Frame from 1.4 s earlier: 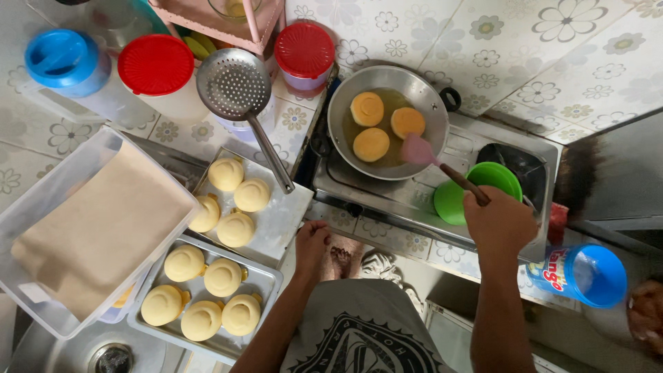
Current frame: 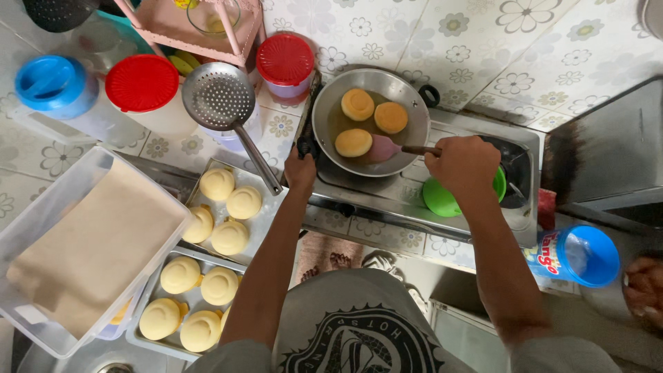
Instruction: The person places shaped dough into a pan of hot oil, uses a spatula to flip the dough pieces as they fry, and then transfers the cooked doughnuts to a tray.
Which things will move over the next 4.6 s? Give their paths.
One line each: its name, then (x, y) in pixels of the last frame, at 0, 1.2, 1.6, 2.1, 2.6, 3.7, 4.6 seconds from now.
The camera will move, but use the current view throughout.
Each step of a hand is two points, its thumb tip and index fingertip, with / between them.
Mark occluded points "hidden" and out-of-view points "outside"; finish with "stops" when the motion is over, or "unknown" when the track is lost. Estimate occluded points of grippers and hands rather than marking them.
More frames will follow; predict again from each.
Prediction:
pink spatula with wooden handle: (404, 149) (398, 143) (398, 148) (385, 147) (378, 148) (378, 145) (375, 140)
round golden doughnut: (353, 143) (347, 131) (345, 128) (346, 134) (346, 127) (349, 119) (341, 120)
left hand: (309, 157)/(298, 146) (313, 157)/(299, 146) (312, 159)/(296, 148) (326, 182)/(315, 173) (322, 179)/(317, 168) (325, 182)/(320, 172) (263, 158)/(267, 163)
right hand: (431, 151)/(440, 152) (425, 131)/(451, 147) (423, 135)/(442, 150) (405, 145)/(423, 165) (406, 141)/(426, 163) (405, 146)/(419, 164) (393, 159)/(407, 161)

